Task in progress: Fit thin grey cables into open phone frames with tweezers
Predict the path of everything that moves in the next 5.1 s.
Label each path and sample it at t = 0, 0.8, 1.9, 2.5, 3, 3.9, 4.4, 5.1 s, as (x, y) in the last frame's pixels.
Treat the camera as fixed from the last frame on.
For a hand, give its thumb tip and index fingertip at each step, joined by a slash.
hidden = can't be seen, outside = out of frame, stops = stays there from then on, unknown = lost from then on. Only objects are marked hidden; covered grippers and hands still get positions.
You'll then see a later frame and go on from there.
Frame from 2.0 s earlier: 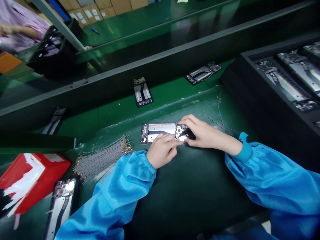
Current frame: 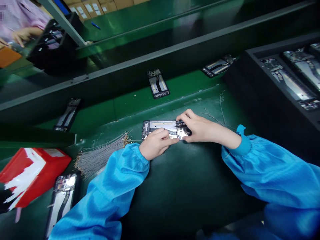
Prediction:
black tweezers: (185, 129) (180, 126) (174, 126) (170, 126) (170, 127) (171, 131) (172, 131) (181, 134)
open phone frame: (166, 130) (160, 132) (158, 133) (157, 134) (157, 134) (159, 134) (155, 134) (158, 75)
open phone frame: (158, 83) (158, 83) (158, 83) (158, 83) (158, 83) (158, 83) (158, 83) (188, 71)
left hand: (170, 142)/(178, 140) (168, 141)/(176, 143) (169, 137)/(173, 138) (166, 136)/(168, 129) (166, 137)/(169, 125) (165, 142)/(169, 126) (162, 136)/(166, 125) (152, 128)/(156, 124)
right hand: (185, 137)/(177, 123) (180, 136)/(178, 122) (178, 136)/(177, 124) (178, 136)/(174, 124) (179, 136)/(173, 124) (180, 139)/(171, 126) (175, 140)/(173, 124) (189, 82)/(200, 73)

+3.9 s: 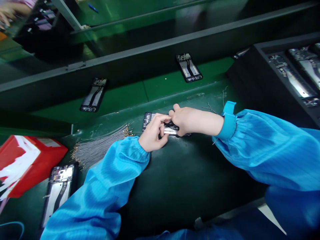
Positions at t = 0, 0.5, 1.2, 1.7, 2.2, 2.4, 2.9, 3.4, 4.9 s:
black tweezers: (172, 125) (174, 125) (182, 128) (187, 130) (167, 140) (176, 122) (174, 122) (174, 121) (215, 112)
open phone frame: (165, 125) (161, 124) (166, 62) stops
open phone frame: (189, 67) (189, 67) (193, 64) (180, 108) (183, 120) (181, 119) (179, 118) (178, 118) (181, 120)
left hand: (167, 135)/(171, 119) (164, 128)/(169, 118) (154, 121)/(159, 117) (154, 134)/(155, 136) (158, 128)/(160, 130) (158, 129)/(159, 131) (158, 130)/(157, 134) (158, 130)/(157, 134) (163, 140)/(163, 142)
right hand: (181, 133)/(173, 120) (176, 134)/(175, 118) (192, 76)/(203, 68) (183, 132)/(189, 117) (162, 141)/(167, 134) (168, 123)/(168, 125) (168, 126)/(165, 123) (168, 125)/(166, 123) (208, 112)/(208, 114)

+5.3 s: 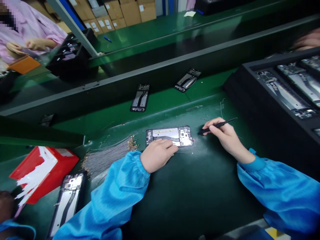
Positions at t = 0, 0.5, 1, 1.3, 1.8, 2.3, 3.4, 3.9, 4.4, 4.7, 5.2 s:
black tweezers: (217, 125) (210, 137) (212, 137) (210, 137) (209, 147) (194, 139) (190, 136) (189, 137) (190, 136) (188, 135) (188, 135)
left hand: (175, 151)/(174, 151) (184, 146)/(181, 148) (183, 147)/(181, 147) (183, 147)/(182, 148) (184, 147)/(181, 149) (182, 143)/(183, 143) (184, 150)/(189, 147) (184, 150)/(188, 148) (173, 148)/(183, 147) stops
right hand: (209, 126)/(207, 126) (199, 140)/(197, 137) (199, 141)/(198, 139) (198, 142)/(195, 140) (198, 150)/(195, 149) (192, 141)/(181, 128) (191, 143)/(178, 123) (190, 144)/(177, 125) stops

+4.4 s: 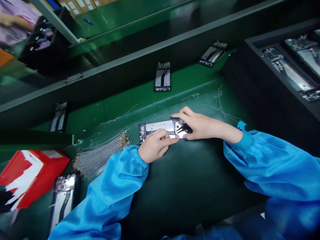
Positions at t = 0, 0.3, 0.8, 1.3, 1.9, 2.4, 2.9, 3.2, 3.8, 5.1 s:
black tweezers: (186, 127) (184, 127) (183, 127) (181, 126) (176, 126) (178, 126) (170, 128) (171, 128) (171, 128) hidden
open phone frame: (163, 131) (162, 131) (162, 131) (162, 131) (161, 132) (162, 132) (161, 132) (161, 132) (161, 131) (152, 95)
open phone frame: (163, 77) (163, 77) (163, 77) (163, 77) (163, 77) (163, 77) (163, 77) (163, 77) (163, 77) (196, 58)
left hand: (168, 142)/(178, 140) (168, 142)/(178, 140) (169, 142)/(177, 140) (169, 142)/(175, 142) (168, 142)/(175, 143) (166, 138)/(168, 138) (166, 137)/(168, 134) (165, 139)/(167, 132) (164, 144)/(171, 126) (173, 126)/(169, 110)
right hand: (185, 136)/(172, 117) (183, 136)/(170, 118) (184, 136)/(170, 118) (179, 136)/(170, 118) (178, 136)/(167, 119) (177, 136)/(169, 122) (176, 135)/(171, 124) (176, 134)/(170, 124) (178, 136)/(172, 126) (189, 73)/(203, 62)

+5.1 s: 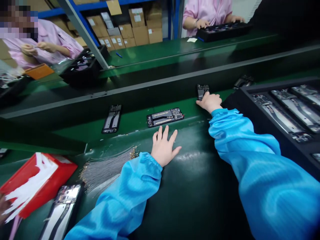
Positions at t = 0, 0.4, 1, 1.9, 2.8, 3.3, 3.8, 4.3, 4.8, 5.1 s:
black tweezers: hidden hidden (172, 187) (169, 145) (170, 143) (170, 143) (166, 151) (203, 135) (208, 150) (208, 149)
open phone frame: (203, 93) (180, 127) (163, 163) (175, 150) (174, 149) (173, 150) (176, 150) (182, 156) (175, 154) (176, 153)
left hand: (180, 147)/(177, 131) (168, 144)/(166, 132) (138, 146)/(138, 146) (157, 152)/(157, 153) (157, 152)/(157, 154) (157, 152)/(156, 154) (157, 151)/(156, 154) (156, 159)/(157, 160) (176, 163)/(174, 165) (178, 163)/(177, 166)
right hand: (196, 102)/(208, 96) (187, 138)/(188, 123) (167, 178)/(164, 176) (165, 148)/(162, 146) (166, 146)/(163, 145) (166, 146)/(164, 145) (164, 152)/(160, 153) (195, 138)/(194, 139) (200, 152)/(197, 150) (200, 153)/(199, 150)

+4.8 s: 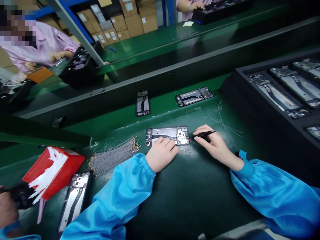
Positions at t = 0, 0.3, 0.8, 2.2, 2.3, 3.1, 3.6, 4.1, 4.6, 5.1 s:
black tweezers: (203, 134) (204, 134) (206, 136) (204, 141) (203, 143) (190, 137) (189, 136) (186, 135) stops
left hand: (175, 149)/(173, 151) (176, 149)/(176, 152) (178, 145)/(177, 147) (178, 146)/(177, 147) (178, 146)/(177, 147) (177, 141)/(180, 139) (179, 149)/(184, 146) (181, 149)/(184, 146) (172, 147)/(180, 146) (172, 147)/(179, 146)
right hand: (196, 137)/(194, 135) (197, 138)/(195, 135) (196, 139)/(196, 138) (194, 144)/(193, 143) (193, 146)/(192, 145) (188, 141)/(177, 129) (188, 141)/(177, 125) (187, 142)/(174, 126) stops

